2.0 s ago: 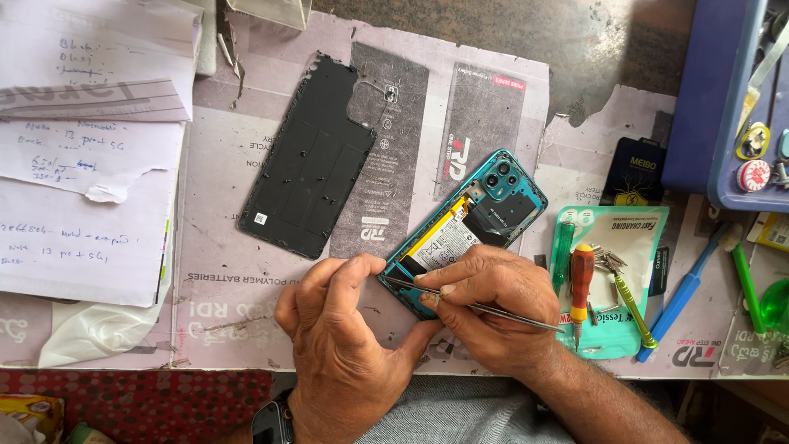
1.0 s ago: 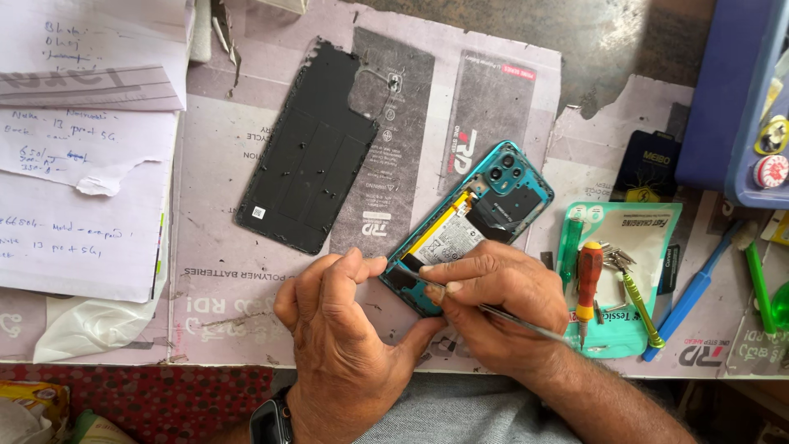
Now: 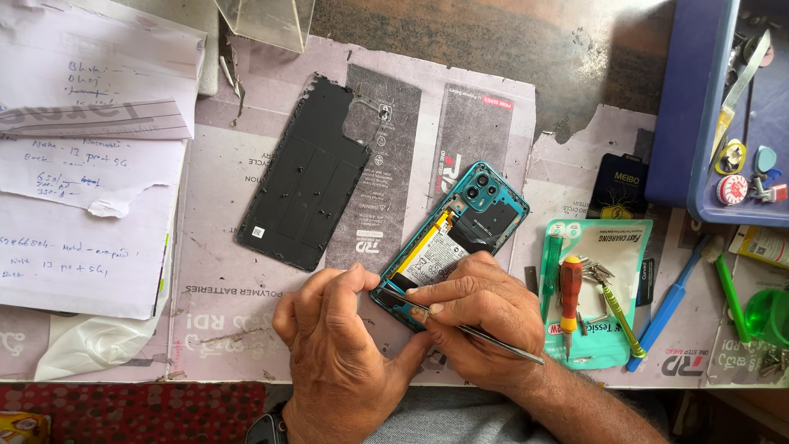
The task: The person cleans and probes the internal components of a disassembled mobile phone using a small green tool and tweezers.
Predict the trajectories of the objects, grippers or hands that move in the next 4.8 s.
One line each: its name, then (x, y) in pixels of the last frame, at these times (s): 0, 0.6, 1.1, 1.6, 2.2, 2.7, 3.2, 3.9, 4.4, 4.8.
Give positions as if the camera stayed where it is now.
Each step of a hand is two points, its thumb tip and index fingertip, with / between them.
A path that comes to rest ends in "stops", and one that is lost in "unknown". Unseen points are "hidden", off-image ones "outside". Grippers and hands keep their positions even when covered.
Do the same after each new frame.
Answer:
metal tweezers: (462, 327) (469, 318) (475, 308) (476, 307) (467, 311) (473, 315) (468, 326) (470, 325) (481, 306) (476, 310)
right hand: (421, 312)/(446, 316) (423, 304)/(451, 307) (430, 296)/(458, 299) (430, 303)/(455, 297) (429, 292)/(455, 294) (431, 292)/(456, 297) (427, 293)/(455, 305) (431, 290)/(453, 301) (433, 291)/(454, 303) (432, 283)/(457, 295)

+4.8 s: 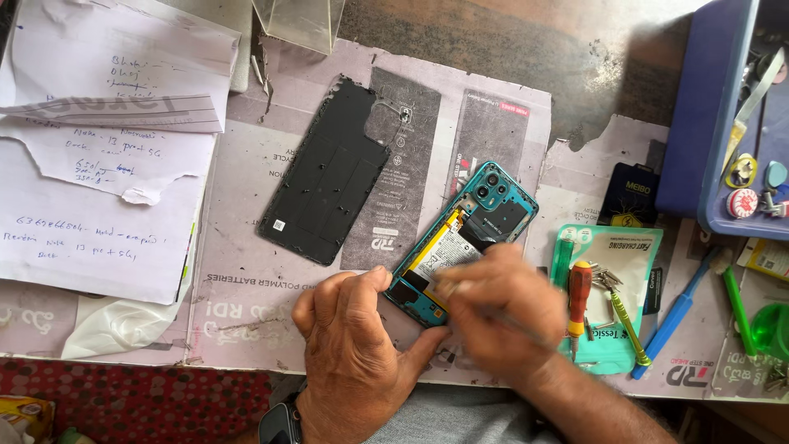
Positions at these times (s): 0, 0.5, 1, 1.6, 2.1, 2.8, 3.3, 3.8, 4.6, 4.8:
metal tweezers: (487, 311) (506, 302) (514, 293) (505, 306) (507, 296) (578, 310) (504, 327) stops
small green screwdriver: (560, 269) (560, 269) (560, 269) (560, 269) (560, 269) (560, 269) (560, 269) (572, 281) (525, 246) (518, 253)
left hand: (440, 335)/(380, 272) (439, 341)/(379, 271) (439, 339)/(378, 270) (437, 344)/(379, 273) (438, 343)/(380, 274) (441, 338)/(381, 268) (437, 336)/(382, 270) (447, 334)/(391, 270) (444, 337)/(399, 273) (442, 341)/(400, 275)
right hand: (444, 284)/(469, 295) (457, 270)/(484, 281) (459, 268)/(485, 280) (462, 272)/(488, 282) (457, 277)/(481, 289) (514, 305)/(556, 288) (531, 321)/(566, 280) (566, 308)/(597, 278) (490, 253)/(505, 230) (478, 250)/(499, 229)

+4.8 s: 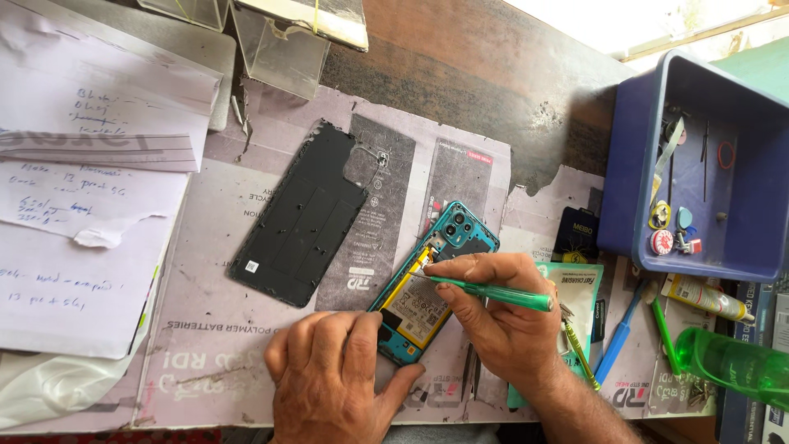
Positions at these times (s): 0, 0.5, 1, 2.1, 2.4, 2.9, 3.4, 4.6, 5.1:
opened teal smartphone: (432, 284) (426, 282) (426, 280) (425, 279) (426, 278) (427, 276) (434, 296) (453, 318) (512, 319)
small green screwdriver: (485, 291) (492, 261) (487, 279) (481, 288) (480, 287) (481, 279) (560, 328) (481, 388) (527, 374)
left hand: (415, 379)/(374, 316) (415, 384)/(371, 312) (415, 380)/(371, 314) (412, 378)/(372, 314) (413, 377)/(371, 314) (411, 373)/(371, 312) (418, 384)/(370, 317) (400, 393)/(384, 336) (488, 311)/(511, 245)
right hand: (449, 289)/(470, 270) (458, 265)/(464, 248) (445, 274)/(459, 262) (438, 279)/(454, 269) (439, 282)/(453, 273) (440, 277)/(454, 268) (510, 336)/(530, 314) (463, 384)/(477, 373) (513, 351)/(537, 350)

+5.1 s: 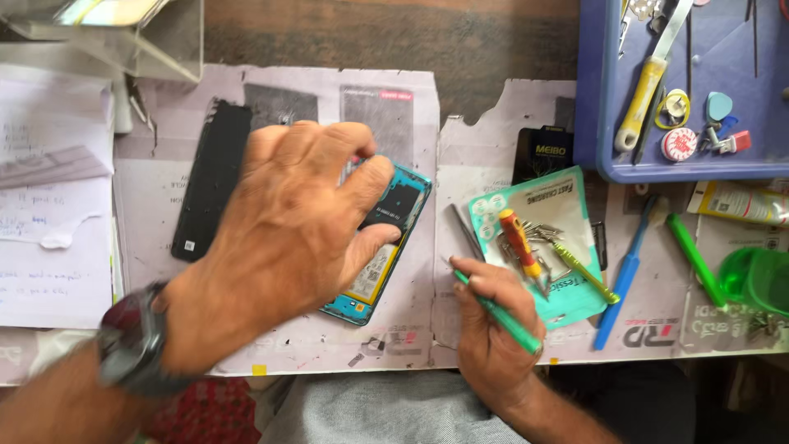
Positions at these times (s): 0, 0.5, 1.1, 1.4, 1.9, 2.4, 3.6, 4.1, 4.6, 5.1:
opened teal smartphone: (376, 241) (388, 191) (392, 190) (358, 226) (358, 226) (358, 226) (358, 226) (385, 282) (391, 314) (354, 298)
small green screwdriver: (493, 308) (453, 324) (487, 305) (456, 317) (455, 321) (462, 356) (474, 337) (542, 355) (537, 339) (474, 370)
left hand: (392, 241)/(387, 169) (402, 230)/(411, 140) (391, 267)/(426, 134) (301, 443)/(297, 407) (301, 365)/(289, 366) (294, 354)/(283, 356) (309, 358)/(360, 331) (384, 296)/(411, 294) (369, 357)/(414, 301) (366, 347)/(396, 275)
right hand: (461, 284)/(480, 280) (429, 303)/(436, 287) (453, 292)/(458, 278) (427, 308)/(432, 294) (423, 317)/(425, 302) (429, 345)/(433, 333) (442, 336)/(442, 327) (507, 352)/(510, 341) (505, 327)/(515, 316) (439, 335)/(449, 325)

